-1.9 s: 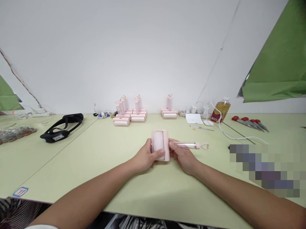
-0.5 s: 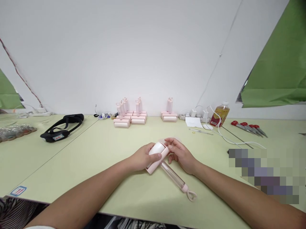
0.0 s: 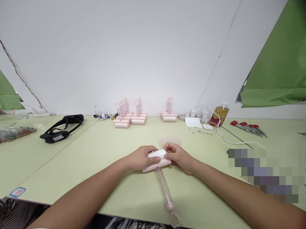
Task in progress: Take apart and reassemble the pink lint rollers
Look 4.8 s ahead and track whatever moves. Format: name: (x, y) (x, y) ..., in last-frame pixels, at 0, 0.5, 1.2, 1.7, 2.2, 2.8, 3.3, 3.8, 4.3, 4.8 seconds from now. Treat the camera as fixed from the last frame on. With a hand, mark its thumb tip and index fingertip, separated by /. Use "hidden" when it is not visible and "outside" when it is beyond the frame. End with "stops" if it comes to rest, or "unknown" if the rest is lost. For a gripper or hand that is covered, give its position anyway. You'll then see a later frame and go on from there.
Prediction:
clear handle tube: (164, 186) (160, 187) (157, 183) stops
pink heart loop cap: (173, 214) (165, 216) (159, 210) (159, 212) stops
white adhesive roll: (157, 155) (157, 154) (155, 149) (159, 143) (159, 142) (157, 143) (156, 141) (156, 140) (159, 141) (165, 139)
pink round end cap: hidden hidden hidden hidden (172, 143) (170, 144) (172, 147) (174, 148) (177, 159) (177, 159)
left hand: (161, 160)/(161, 157) (161, 156)/(161, 156) (158, 155)/(159, 143) (155, 142)/(147, 137) (154, 140)/(146, 136) (153, 137)/(143, 139) (151, 135)/(141, 138) (150, 134)/(141, 138) (153, 136)/(146, 142) (155, 137)/(152, 143)
right hand: (163, 157)/(166, 152) (161, 154)/(169, 153) (165, 146)/(161, 147) (169, 144)/(169, 142) (167, 149)/(171, 142) (168, 143)/(173, 145) (167, 146)/(169, 145) (171, 146)/(168, 141) (168, 142)/(169, 146) (174, 138)/(175, 141)

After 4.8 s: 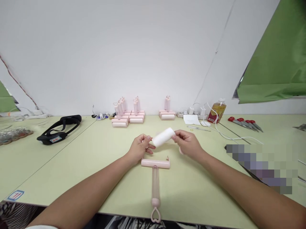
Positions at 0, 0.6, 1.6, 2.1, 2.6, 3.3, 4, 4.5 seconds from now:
white adhesive roll: (163, 137) (182, 133) (183, 131) stops
pink round end cap: (181, 151) (181, 151) (181, 151) (181, 151) (181, 151) (181, 151) (181, 151) (173, 142)
pink round end cap: (151, 141) (159, 142) (162, 146) (162, 147) (164, 145) (164, 141) stops
left hand: (153, 136)/(150, 141) (160, 139)/(160, 141) (158, 136)/(161, 134) (162, 144)/(163, 132) (163, 142)/(164, 132) (159, 135)/(160, 130) (159, 137)/(161, 130) (166, 141)/(158, 144)
right hand: (172, 135)/(173, 139) (182, 129)/(183, 132) (173, 146)/(171, 147) (169, 149)/(166, 146) (170, 154)/(165, 150) (164, 155)/(160, 147) (181, 143)/(180, 146) (177, 141)/(179, 146)

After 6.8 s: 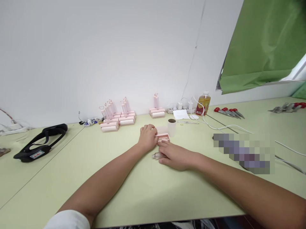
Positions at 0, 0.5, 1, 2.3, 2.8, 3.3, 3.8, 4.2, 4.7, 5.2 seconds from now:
pink lint roller frame: (163, 138) (156, 137) stops
clear handle tube: (156, 156) (157, 150) (155, 147) (154, 153) (147, 149) (154, 138) (175, 129) (174, 134) stops
pink heart loop cap: hidden hidden hidden (159, 152) (175, 138) hidden hidden hidden hidden hidden
left hand: (156, 136)/(157, 135) (158, 132)/(159, 135) (146, 144)/(144, 147) (156, 157)/(151, 156) (152, 152)/(152, 148) (149, 143)/(143, 141) (155, 153)/(154, 149) (155, 154)/(155, 154) (152, 150)/(153, 150) (138, 131)/(138, 127)
right hand: (160, 161)/(163, 160) (160, 156)/(160, 154) (158, 151)/(162, 154) (158, 150)/(166, 159) (175, 139)/(182, 143) (166, 139)/(166, 135) (174, 125)/(181, 129) (171, 132)/(174, 130) (171, 131)/(170, 131) (158, 160)/(156, 159)

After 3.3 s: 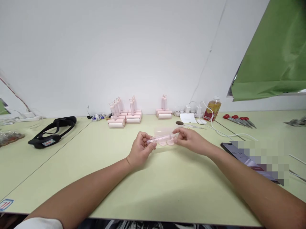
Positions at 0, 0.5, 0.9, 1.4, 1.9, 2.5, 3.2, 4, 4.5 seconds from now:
clear handle tube: (161, 139) (182, 132) (180, 136) stops
pink lint roller with handle: (133, 117) (133, 117) (133, 117) (133, 117) (133, 117) (133, 120) (159, 142) (146, 142) (157, 162)
translucent roller cover: hidden hidden hidden (133, 120) (133, 120) (137, 124) (172, 147) (177, 139) (168, 142)
white adhesive roll: hidden hidden hidden hidden hidden hidden hidden (150, 150) (156, 173)
left hand: (156, 142)/(150, 140) (160, 153)/(160, 149) (160, 154)/(160, 154) (157, 150)/(158, 150) (144, 130)/(143, 126) (136, 125)/(135, 125) (161, 151)/(161, 154) (144, 138)/(142, 142) (151, 146)/(150, 154)
right hand: (173, 141)/(172, 137) (181, 128)/(189, 132) (177, 134)/(181, 133) (178, 133)/(177, 133) (162, 160)/(160, 160) (163, 160)/(160, 159) (160, 155)/(159, 145) (174, 138)/(170, 134) (162, 148)/(162, 136)

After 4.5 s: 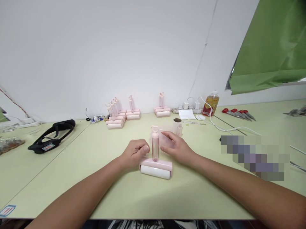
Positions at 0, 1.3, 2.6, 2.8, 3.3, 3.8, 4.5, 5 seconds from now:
pink lint roller with handle: (156, 160) (152, 181) (163, 189) (156, 190) (153, 159) (160, 176) (161, 180) (161, 179)
translucent roller cover: (165, 140) (137, 135) (142, 131) stops
white adhesive roll: (155, 172) (154, 197) (157, 208) (147, 195) (146, 157) (152, 167) (154, 166) (154, 162)
left hand: (149, 145)/(149, 153) (134, 137)/(134, 131) (172, 202)/(166, 175) (162, 185)/(159, 169) (152, 153)/(147, 138) (163, 171)/(163, 150) (162, 171)/(163, 153) (159, 164)/(162, 152)
right hand: (161, 147)/(160, 134) (155, 169)/(147, 166) (158, 183)/(154, 178) (157, 181)/(159, 173) (157, 163)/(161, 157) (159, 161)/(156, 154) (163, 164)/(164, 155) (156, 158)/(165, 155)

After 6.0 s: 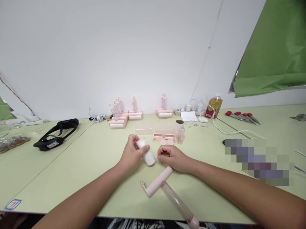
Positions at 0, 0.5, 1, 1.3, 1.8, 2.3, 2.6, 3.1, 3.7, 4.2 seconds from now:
white adhesive roll: (146, 152) (147, 147) (148, 148) (148, 149) (147, 148) (149, 149) (153, 151) (156, 146) stops
left hand: (149, 145)/(140, 141) (148, 143)/(140, 137) (148, 143)/(138, 139) (149, 143)/(138, 141) (144, 137)/(135, 140) (146, 140)/(138, 143) (147, 139)/(142, 144) (146, 139)/(143, 144) (142, 147)/(144, 144) (151, 149)/(150, 143)
right hand: (158, 158)/(160, 159) (157, 158)/(154, 151) (158, 156)/(154, 151) (159, 155)/(154, 152) (160, 154)/(154, 146) (158, 151)/(157, 149) (161, 152)/(158, 155) (164, 148)/(158, 146) (164, 143)/(161, 146) (163, 144)/(159, 144)

